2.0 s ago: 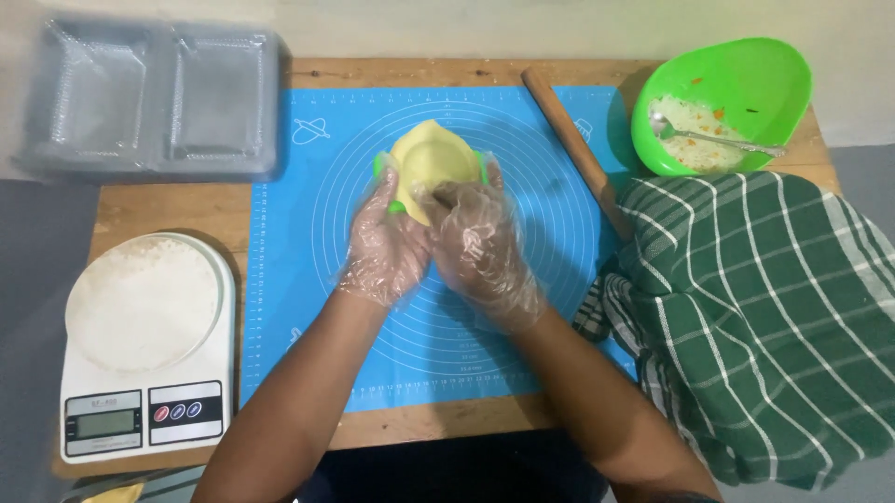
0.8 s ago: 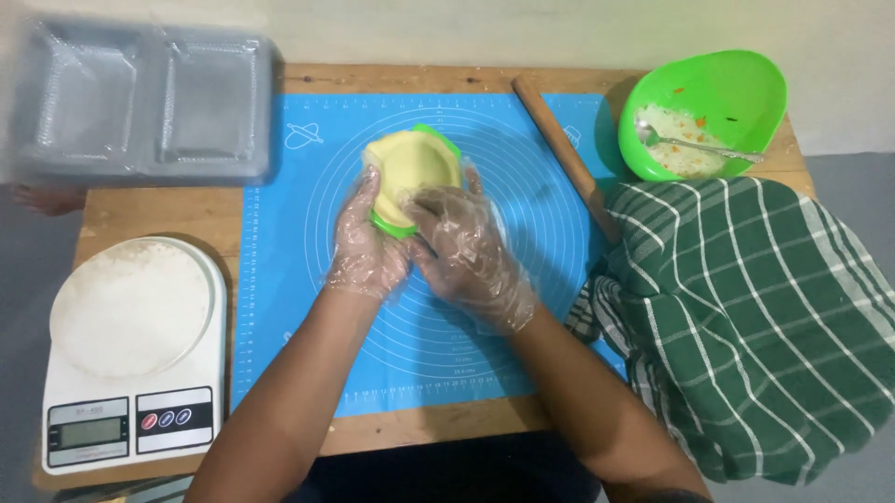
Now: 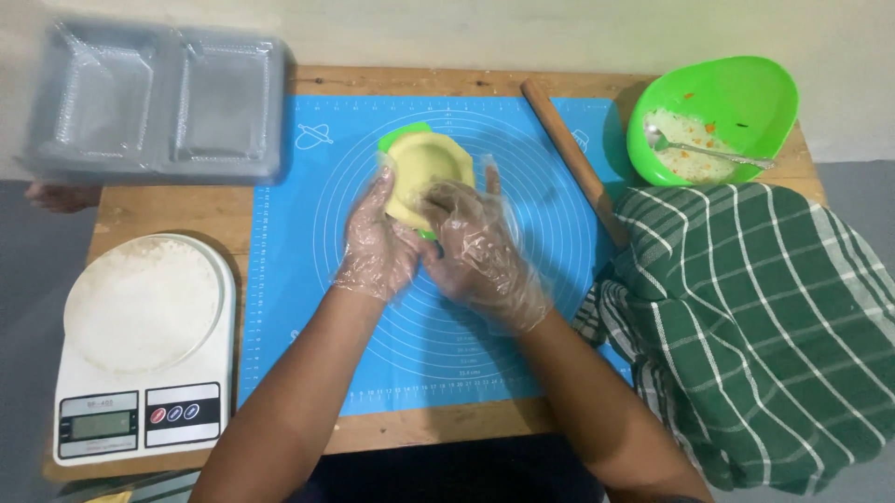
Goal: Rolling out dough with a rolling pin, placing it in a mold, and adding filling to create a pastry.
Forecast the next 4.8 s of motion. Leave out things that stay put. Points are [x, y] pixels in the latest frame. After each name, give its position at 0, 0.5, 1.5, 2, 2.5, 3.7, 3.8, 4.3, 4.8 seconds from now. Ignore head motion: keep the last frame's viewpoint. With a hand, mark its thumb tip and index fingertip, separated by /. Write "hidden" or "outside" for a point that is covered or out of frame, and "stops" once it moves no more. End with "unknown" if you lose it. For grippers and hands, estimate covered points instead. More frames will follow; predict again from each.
green plastic pastry mold: [425, 180] [426, 180] [439, 179] [424, 175] [437, 185] [424, 186] [426, 187] [440, 190] [445, 187]
round yellow dough sheet: [428, 177] [430, 175] [442, 172] [424, 169] [435, 176] [427, 180] [428, 179] [441, 186] [445, 183]
metal spoon: [701, 149] [701, 149] [701, 149] [701, 149] [701, 149] [701, 149] [701, 149] [705, 139] [745, 134]
left hand: [394, 166]/[413, 154] [403, 163]/[423, 150] [396, 155]/[440, 149] [384, 161]/[427, 149] [406, 150]/[431, 151] [385, 164]/[415, 153] [387, 165]/[417, 156] [401, 169]/[426, 155] [409, 162]/[434, 148]
right hand: [420, 244]/[417, 210] [413, 235]/[418, 203] [430, 231]/[428, 201] [436, 222]/[433, 185] [418, 247]/[419, 208] outside [681, 50]/[682, 47] [663, 156]/[682, 141] [693, 130]/[711, 117]

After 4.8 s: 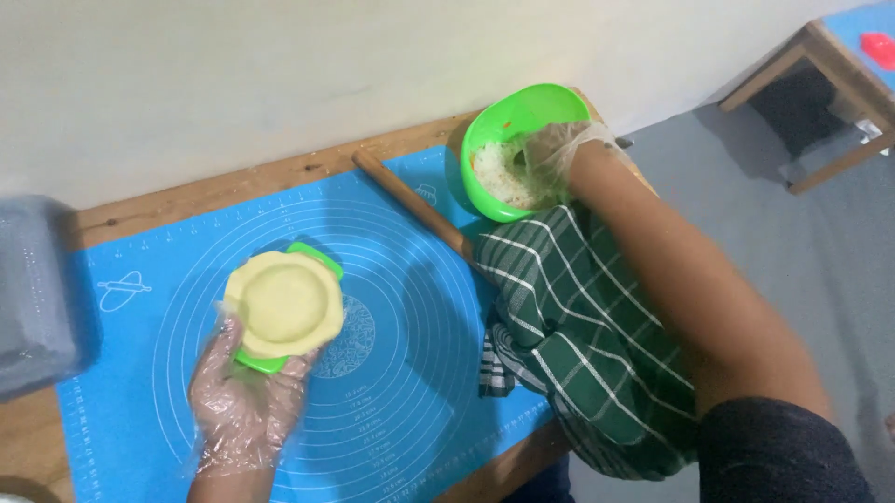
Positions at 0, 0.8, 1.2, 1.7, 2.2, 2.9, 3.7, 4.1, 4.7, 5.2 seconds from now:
green plastic pastry mold: [285, 307] [286, 308] [247, 299] [225, 302] [392, 226] [414, 216] [414, 221] [412, 222] [395, 227] [392, 238]
round yellow dough sheet: [284, 303] [284, 302] [244, 294] [222, 295] [393, 218] [415, 208] [412, 213] [410, 216] [396, 219] [392, 232]
metal spoon: [554, 155] [545, 159] [555, 159] [568, 129] [608, 79] [474, 177] [453, 188] [454, 190] [532, 125] [546, 146]
left hand: [226, 306]/[261, 268] [228, 307]/[263, 274] [177, 308]/[204, 258] [154, 314]/[182, 257] [352, 217]/[363, 194] [376, 201]/[384, 195] [385, 204]/[388, 199] [375, 213]/[386, 199] [349, 227]/[370, 205] [342, 243]/[364, 212]
right hand: [516, 157]/[528, 138] [501, 174]/[529, 155] [503, 177]/[524, 144] [521, 125]/[571, 145] [537, 79]/[588, 113] [424, 174]/[463, 180] [432, 193]/[460, 207] [417, 205]/[454, 193] [512, 114]/[524, 124] [519, 157]/[544, 152]

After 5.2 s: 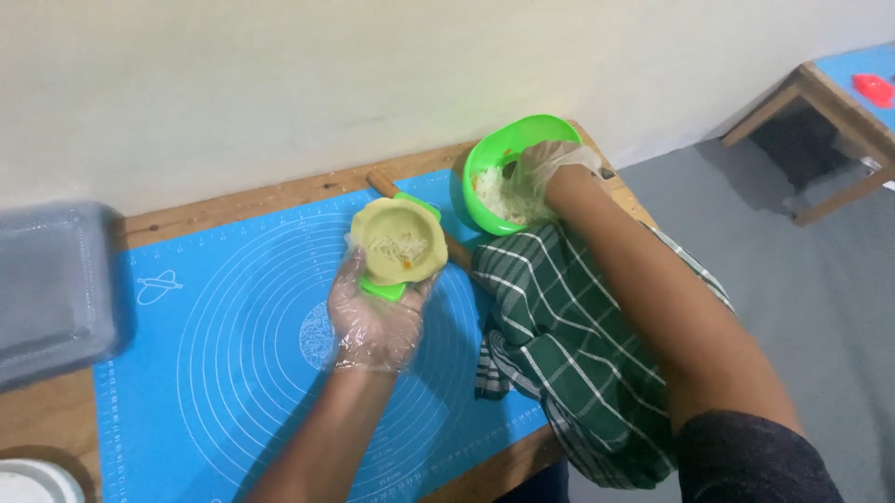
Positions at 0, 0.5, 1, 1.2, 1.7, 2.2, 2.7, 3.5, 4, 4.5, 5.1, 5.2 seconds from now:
green plastic pastry mold: [399, 246] [393, 255] [384, 256] [387, 255] [391, 256] [396, 257] [396, 256] [417, 236] [445, 225] stops
round yellow dough sheet: [399, 240] [393, 249] [384, 251] [387, 248] [391, 249] [396, 251] [396, 250] [417, 230] [445, 218] stops
metal spoon: [540, 169] [541, 179] [545, 190] [542, 191] [532, 168] [552, 143] [556, 141] [554, 145] [563, 141] [574, 95] [477, 186] [477, 186]
left hand: [354, 247]/[375, 223] [347, 250]/[372, 230] [340, 254]/[363, 233] [340, 254]/[364, 234] [342, 249]/[371, 234] [350, 253]/[377, 236] [348, 252]/[374, 233] [374, 230]/[393, 213] [412, 221]/[418, 202] [415, 208]/[429, 194] stops
right hand: [518, 182]/[541, 178] [520, 171]/[544, 160] [512, 221]/[543, 187] [510, 207]/[536, 190] [496, 178]/[549, 176] [516, 145]/[549, 152] [544, 135]/[546, 143] [534, 149]/[544, 162] [524, 136]/[559, 153] [533, 91]/[562, 105] [464, 178]/[488, 182] [452, 188]/[484, 187]

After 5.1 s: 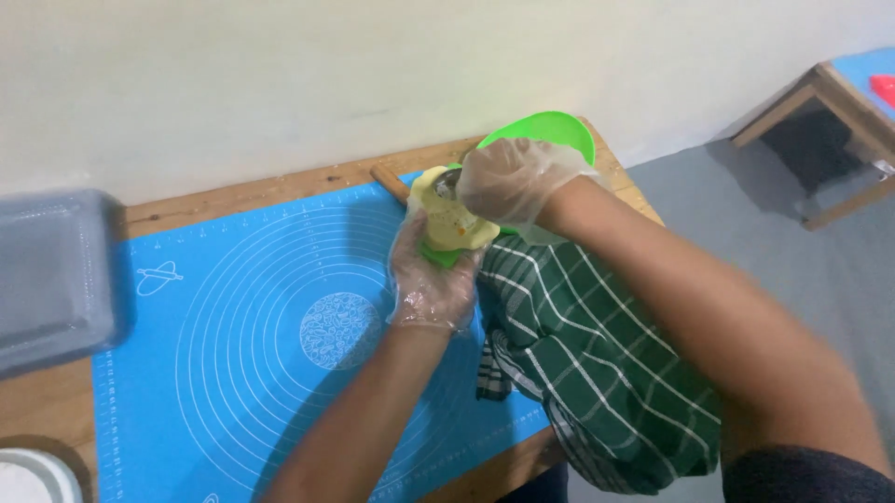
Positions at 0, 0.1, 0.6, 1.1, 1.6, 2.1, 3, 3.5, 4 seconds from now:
green plastic pastry mold: [453, 217] [453, 216] [453, 214] [450, 212] [447, 215] [363, 253] [205, 305] stops
round yellow dough sheet: [452, 210] [451, 209] [453, 207] [451, 205] [446, 208] [362, 249] [190, 305] [188, 308] [200, 301]
metal spoon: [481, 182] [481, 181] [483, 176] [504, 162] [488, 184] [537, 169] [477, 204] stops
left hand: [422, 208]/[433, 196] [423, 205]/[434, 192] [418, 207]/[428, 196] [412, 206]/[428, 194] [409, 209]/[427, 195] [297, 247]/[338, 229] [165, 329]/[185, 296] [160, 329]/[183, 296] [156, 333]/[180, 296]
right hand: [468, 172]/[493, 177] [456, 183]/[488, 182] [457, 172]/[490, 199] [466, 158]/[493, 166] [452, 190]/[475, 184] [530, 159]/[538, 164] [216, 312]/[195, 313] [203, 329]/[173, 293] [236, 296]/[218, 271]

